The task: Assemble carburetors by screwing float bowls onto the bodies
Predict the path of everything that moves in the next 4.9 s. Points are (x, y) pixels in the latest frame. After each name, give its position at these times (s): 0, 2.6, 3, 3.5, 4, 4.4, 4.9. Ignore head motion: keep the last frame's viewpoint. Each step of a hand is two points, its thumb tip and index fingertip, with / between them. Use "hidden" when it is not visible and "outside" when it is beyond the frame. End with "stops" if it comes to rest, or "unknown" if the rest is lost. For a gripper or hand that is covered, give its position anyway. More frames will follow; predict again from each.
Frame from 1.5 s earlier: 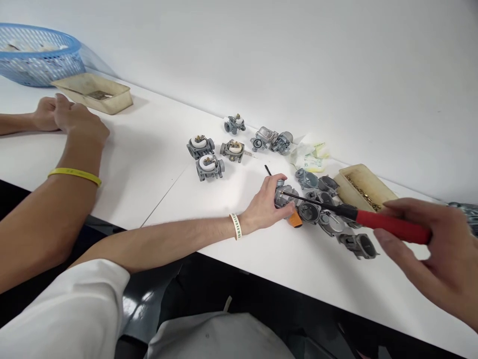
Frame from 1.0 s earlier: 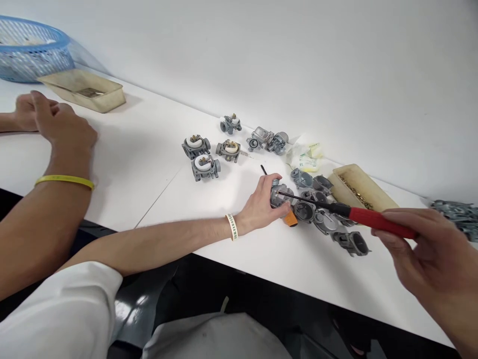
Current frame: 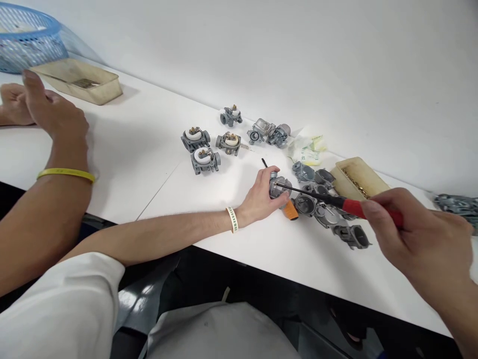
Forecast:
red-handled screwdriver: (344, 203) hidden (376, 232) (317, 233) (327, 255) (326, 258) (318, 239)
carburetor with silver float bowl fitted: (279, 187) (276, 174) (281, 180) (282, 191) (285, 191) stops
small brass screw: hidden hidden (329, 193) (300, 195) (303, 210) (300, 208) (300, 195)
left hand: (288, 194)/(280, 172) (279, 170)/(276, 160) (280, 181)/(282, 163) (281, 175)/(290, 177) (282, 179)/(290, 174) (283, 183)/(292, 177) (283, 176)/(291, 175)
right hand: (368, 205)/(377, 207) (352, 174)/(357, 178) (339, 193)/(334, 198) (306, 198)/(301, 201) (308, 213)/(305, 216) (303, 211)/(301, 217) (303, 198)/(299, 193)

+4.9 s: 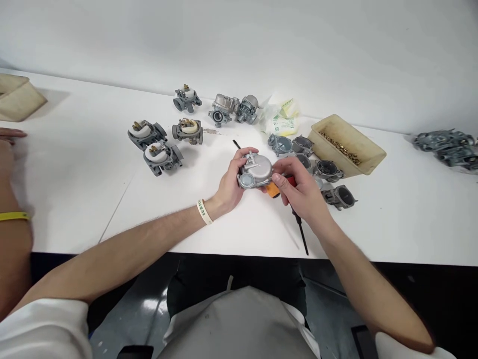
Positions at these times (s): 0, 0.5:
red-handled screwdriver: (297, 214) (300, 202)
carburetor with silver float bowl fitted: (256, 172) (260, 188)
small brass screw: (272, 173) (272, 198)
left hand: (248, 156)/(258, 153) (250, 160)/(274, 178)
right hand: (273, 175)/(272, 170) (272, 197)/(261, 164)

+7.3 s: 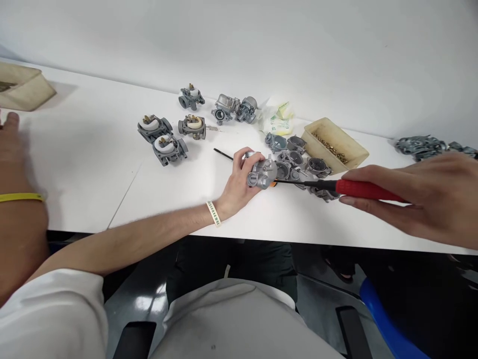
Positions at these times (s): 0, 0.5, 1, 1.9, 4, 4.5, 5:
red-handled screwdriver: (338, 186) (359, 180) (372, 176) (378, 158) hidden (358, 191) (358, 191)
carburetor with silver float bowl fitted: (261, 172) (246, 155) (251, 168) (268, 122) (252, 121) stops
carburetor body with white float: (170, 149) (170, 149) (170, 149) (170, 149) (171, 152) (249, 176) (259, 197)
left hand: (271, 183)/(264, 159) (272, 167)/(258, 148) (252, 147)/(265, 164) (294, 119)/(282, 128) (185, 161)/(169, 143) (249, 195)/(249, 165) (253, 214)/(267, 187)

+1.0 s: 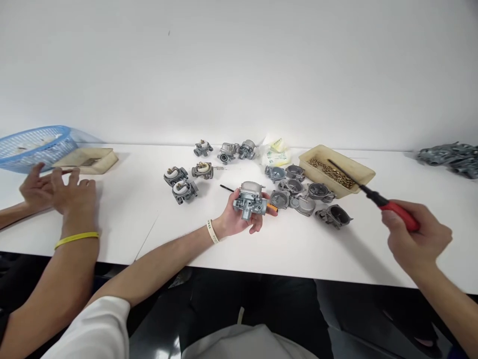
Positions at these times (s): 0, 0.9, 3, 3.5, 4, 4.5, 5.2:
red-handled screwdriver: (377, 198) (386, 177) hidden (374, 215) stops
carburetor with silver float bowl fitted: (250, 200) (255, 164) (253, 158) stops
carburetor body with white float: (184, 190) (184, 190) (186, 193) (245, 208) (256, 228) stops
gray metal float bowl: (279, 199) (279, 199) (279, 199) (279, 199) (278, 199) (286, 204) (268, 226)
left hand: (246, 184)/(263, 195) (273, 160)/(269, 165) (196, 199)/(186, 185) (247, 226)/(247, 198) (254, 245)/(266, 217) (255, 244)/(268, 219) (253, 228)/(258, 209)
right hand: (382, 211)/(385, 203) (395, 186)/(391, 193) unknown

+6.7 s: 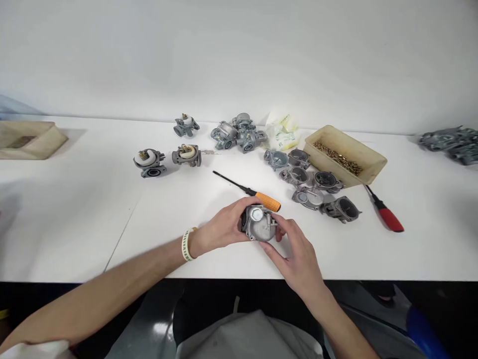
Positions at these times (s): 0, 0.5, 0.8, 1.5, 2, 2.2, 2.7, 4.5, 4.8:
gray metal float bowl: (261, 224) (264, 226) (263, 228) (264, 224) (261, 221) (262, 221) (263, 222) (252, 212) (250, 212)
left hand: (261, 240)/(261, 203) (258, 245)/(267, 211) (255, 245)/(266, 212) (253, 246)/(256, 208) (253, 250)/(258, 202) (254, 248)/(260, 205) (256, 248)/(263, 208) (251, 214)/(256, 207) (250, 210)/(256, 207)
right hand: (262, 241)/(271, 215) (263, 238)/(276, 212) (263, 239)/(273, 218) (262, 237)/(276, 230) (256, 234)/(277, 221) (259, 240)/(281, 203) (264, 238)/(278, 204) (349, 179)/(349, 166) unknown

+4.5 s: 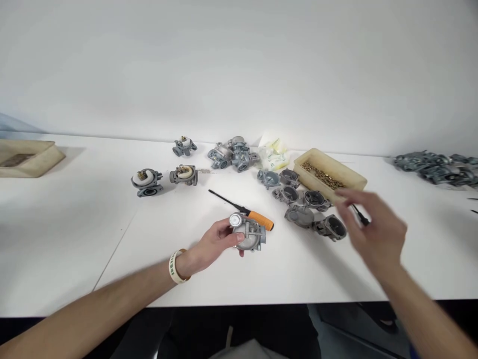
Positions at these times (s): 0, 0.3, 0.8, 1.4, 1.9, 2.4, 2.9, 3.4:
small brass screw: hidden hidden hidden (295, 198) (260, 228) (259, 227) (257, 227) (258, 234)

